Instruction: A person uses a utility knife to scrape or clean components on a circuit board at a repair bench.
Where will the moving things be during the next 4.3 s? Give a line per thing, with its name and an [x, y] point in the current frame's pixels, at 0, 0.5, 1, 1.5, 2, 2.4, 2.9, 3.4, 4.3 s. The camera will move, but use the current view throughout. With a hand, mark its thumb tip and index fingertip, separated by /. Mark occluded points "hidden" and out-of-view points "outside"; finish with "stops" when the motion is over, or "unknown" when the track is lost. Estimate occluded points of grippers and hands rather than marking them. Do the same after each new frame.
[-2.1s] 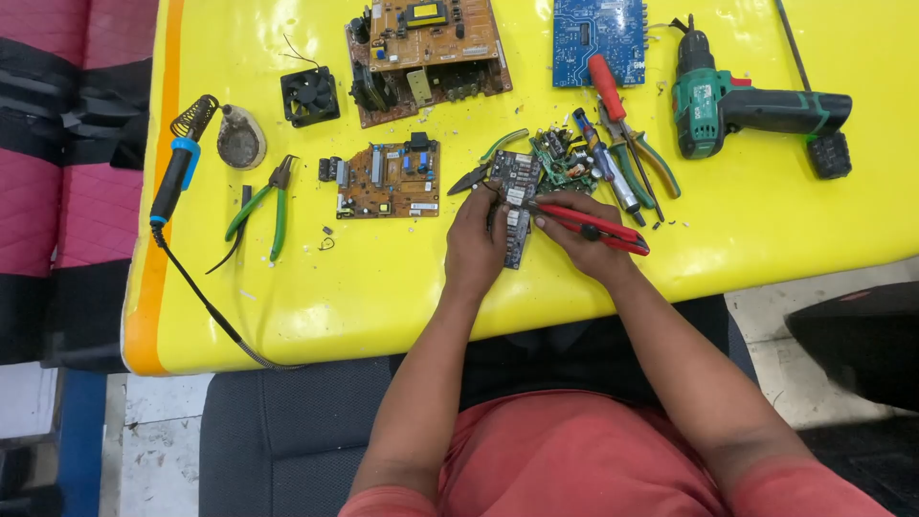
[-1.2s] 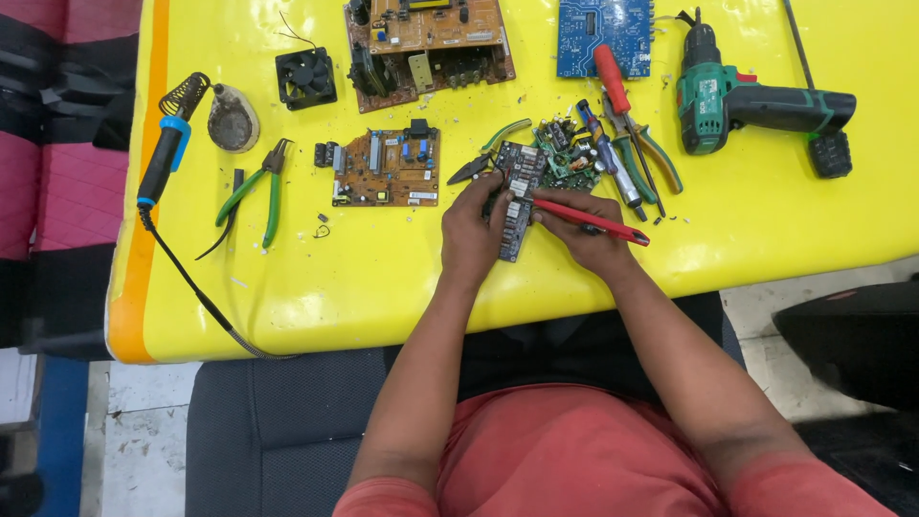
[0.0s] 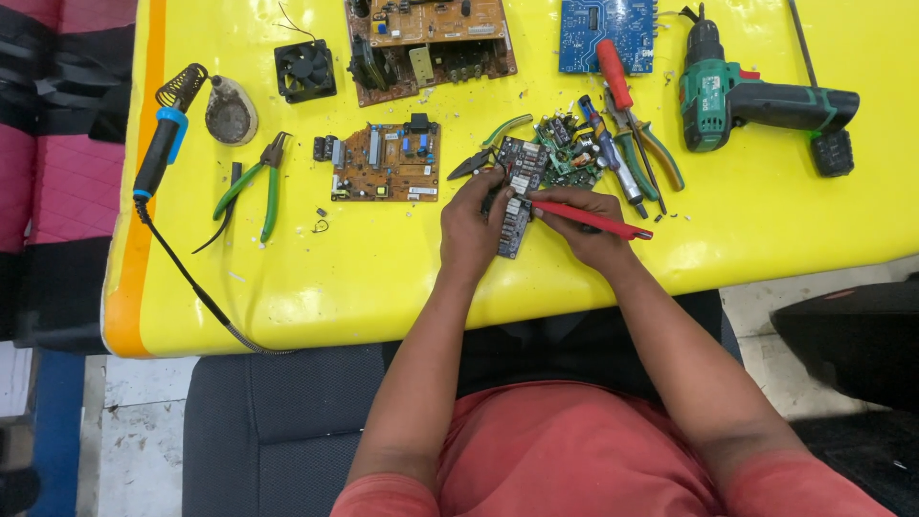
black rectangular circuit board: [514, 194] [515, 194] [515, 194] [515, 195] [516, 197] [515, 197] [498, 206] [506, 210] [509, 213]
red utility knife: [589, 218] [599, 205] [603, 205] [606, 207] [620, 205] [616, 220] [616, 230] [600, 235] [577, 244]
left hand: [509, 190]/[502, 173] [508, 190]/[502, 173] [508, 191]/[502, 175] [505, 188]/[500, 173] [502, 193]/[503, 181] [504, 196]/[501, 192] [490, 196]/[478, 183] [487, 203]/[461, 159] [498, 200]/[475, 156]
right hand: [527, 214]/[530, 198] [541, 206]/[544, 190] [542, 202]/[546, 186] [541, 209]/[550, 188] [564, 190]/[569, 171] [570, 200]/[567, 183] [573, 206]/[574, 192] [565, 218]/[565, 188] [539, 227]/[533, 204]

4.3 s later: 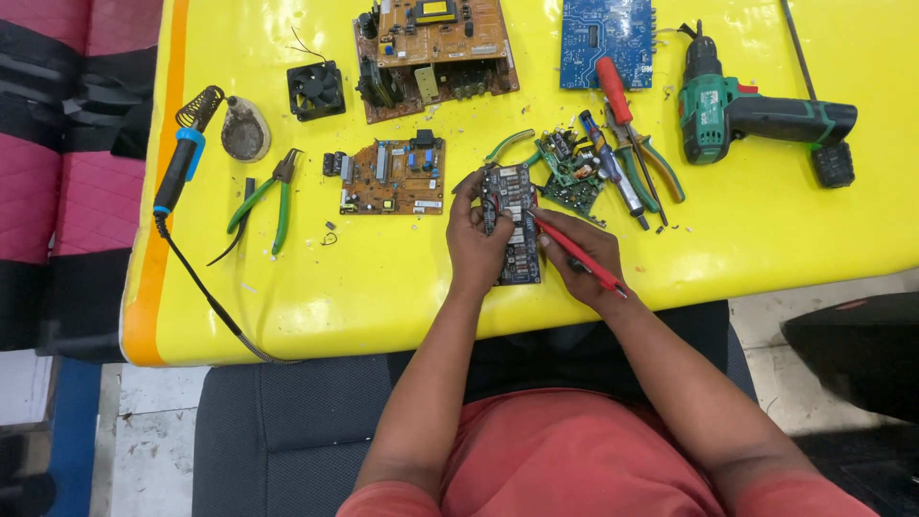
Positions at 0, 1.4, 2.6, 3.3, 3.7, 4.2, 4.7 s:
red utility knife: [579, 254] [585, 245] [597, 239] [598, 236] [605, 228] stops
right hand: [542, 238]/[536, 215] [547, 228]/[540, 202] [554, 222]/[559, 204] [556, 217]/[561, 196] [564, 210]/[567, 189] stops

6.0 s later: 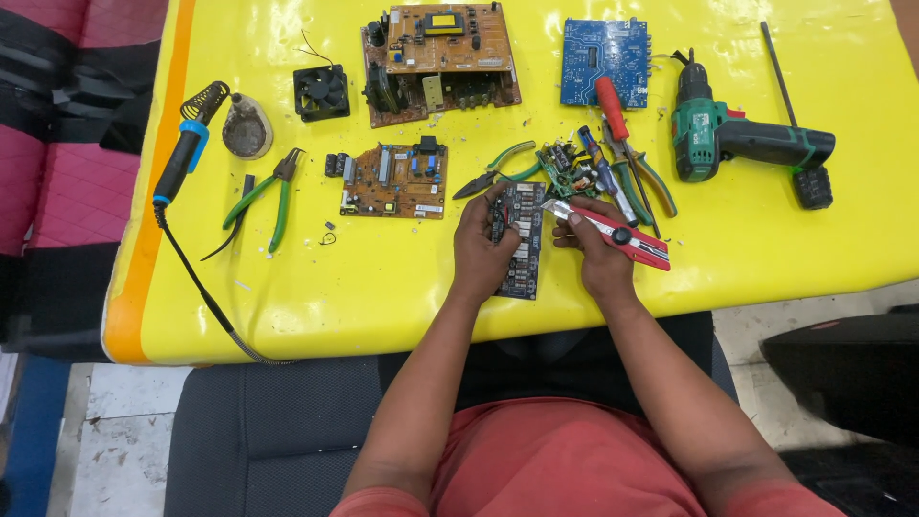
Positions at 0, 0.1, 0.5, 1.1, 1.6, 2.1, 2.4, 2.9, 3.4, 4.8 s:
black rectangular circuit board: [518, 240] [518, 239] [520, 240] [517, 239] [525, 225] [531, 226] [531, 231] [527, 232] [535, 244] [541, 246]
red utility knife: [612, 233] [612, 233] [610, 234] [615, 233] [596, 247] [591, 258] [579, 268] [585, 270] [617, 255] [584, 285]
left hand: [510, 226]/[501, 180] [511, 227]/[501, 181] [513, 228]/[502, 181] [509, 223]/[499, 177] [505, 207]/[489, 169] [512, 212]/[512, 193] [508, 215]/[511, 200] [518, 221]/[512, 209] [533, 224]/[483, 168] [528, 218]/[525, 212]
right hand: [572, 217]/[575, 199] [571, 216]/[574, 199] [563, 219]/[564, 204] [576, 214]/[581, 196] [532, 245]/[566, 201] [531, 245]/[564, 207] [528, 251]/[560, 215] [532, 253]/[564, 217] [559, 244]/[584, 206] [557, 266]/[571, 235]

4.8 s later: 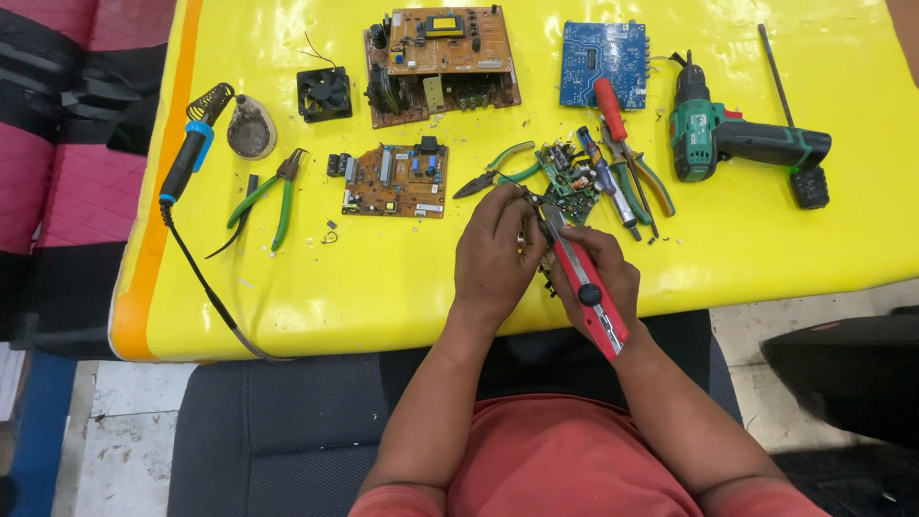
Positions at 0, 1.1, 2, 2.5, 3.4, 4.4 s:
red utility knife: [584, 283] [616, 256] [601, 257] stops
left hand: [529, 217]/[526, 210] [547, 260]/[534, 227] [518, 216]/[511, 204] [514, 215]/[514, 200] [524, 211]/[508, 195] [516, 231]/[502, 200]
right hand: [558, 264]/[571, 233] [574, 238]/[600, 211] [557, 241]/[589, 211] stops

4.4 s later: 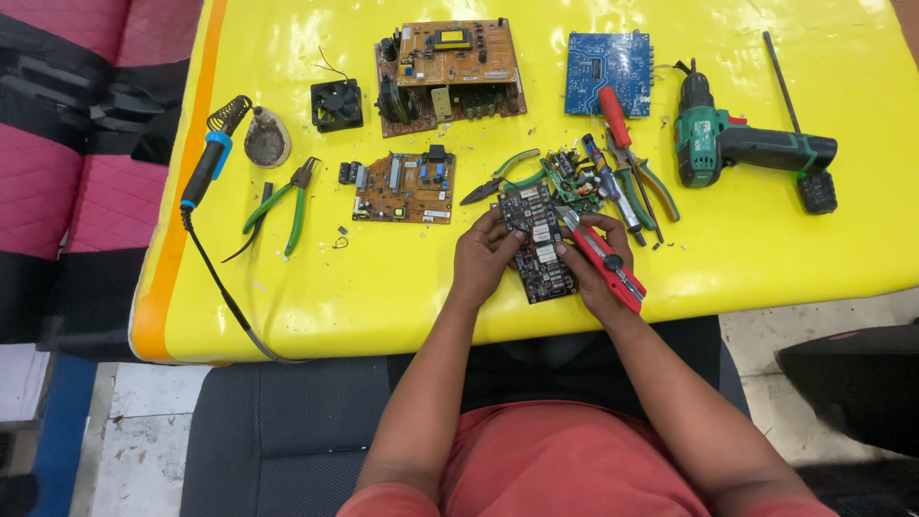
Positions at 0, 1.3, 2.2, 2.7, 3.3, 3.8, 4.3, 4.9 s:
black rectangular circuit board: [537, 243] [534, 249] [541, 248] [537, 231] [519, 209] [520, 207] [523, 215] [523, 214]
red utility knife: [606, 258] [599, 271] [604, 266] [622, 270] [631, 269] [632, 264] [581, 293] [614, 268]
left hand: [521, 235]/[506, 205] [518, 253]/[506, 210] [533, 283]/[514, 216] [528, 264]/[526, 228] [521, 255]/[504, 210] [526, 251]/[509, 209] [528, 255]/[515, 215] [526, 257]/[515, 216]
right hand: [560, 245]/[586, 217] [562, 263]/[583, 228] [569, 260]/[591, 226] [572, 263]/[595, 227] [584, 257]/[584, 229] [585, 245]/[590, 220] [556, 262]/[553, 248] [570, 240]/[583, 229]

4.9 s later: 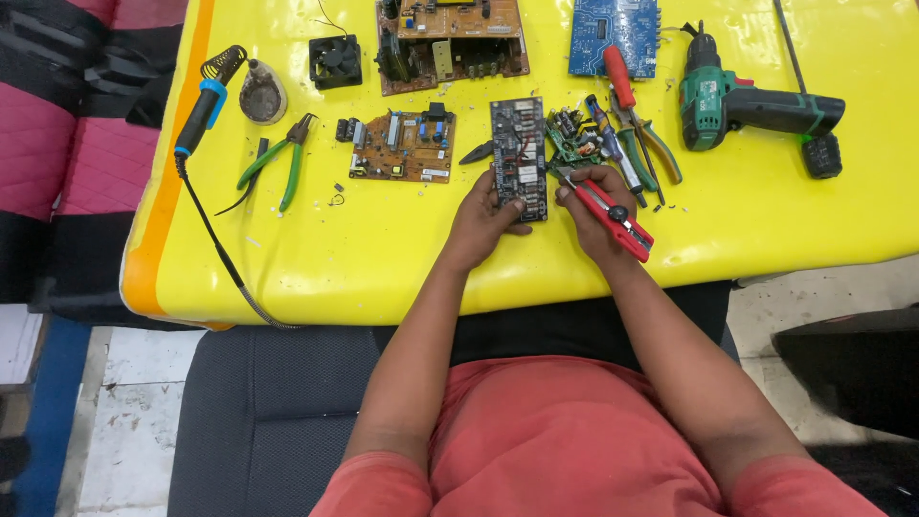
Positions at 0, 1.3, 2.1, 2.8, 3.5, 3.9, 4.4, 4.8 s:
black rectangular circuit board: [518, 161] [479, 149] stops
red utility knife: [609, 214] [579, 204] [573, 208] [546, 205] [543, 200] [553, 199] [565, 198] [574, 197]
left hand: [520, 204]/[510, 164] [494, 181]/[478, 154] [494, 182]/[478, 154] [498, 184]/[487, 165] [502, 187]/[491, 166] [504, 186]/[494, 167] [497, 191]/[485, 171] [498, 187]/[487, 170]
right hand: [565, 186]/[578, 175] [567, 278]/[564, 143] [563, 188]/[560, 165] [529, 199]/[528, 172] [532, 200]/[527, 171] [530, 200]/[528, 171] [576, 164]/[581, 135] [556, 194]/[564, 158]

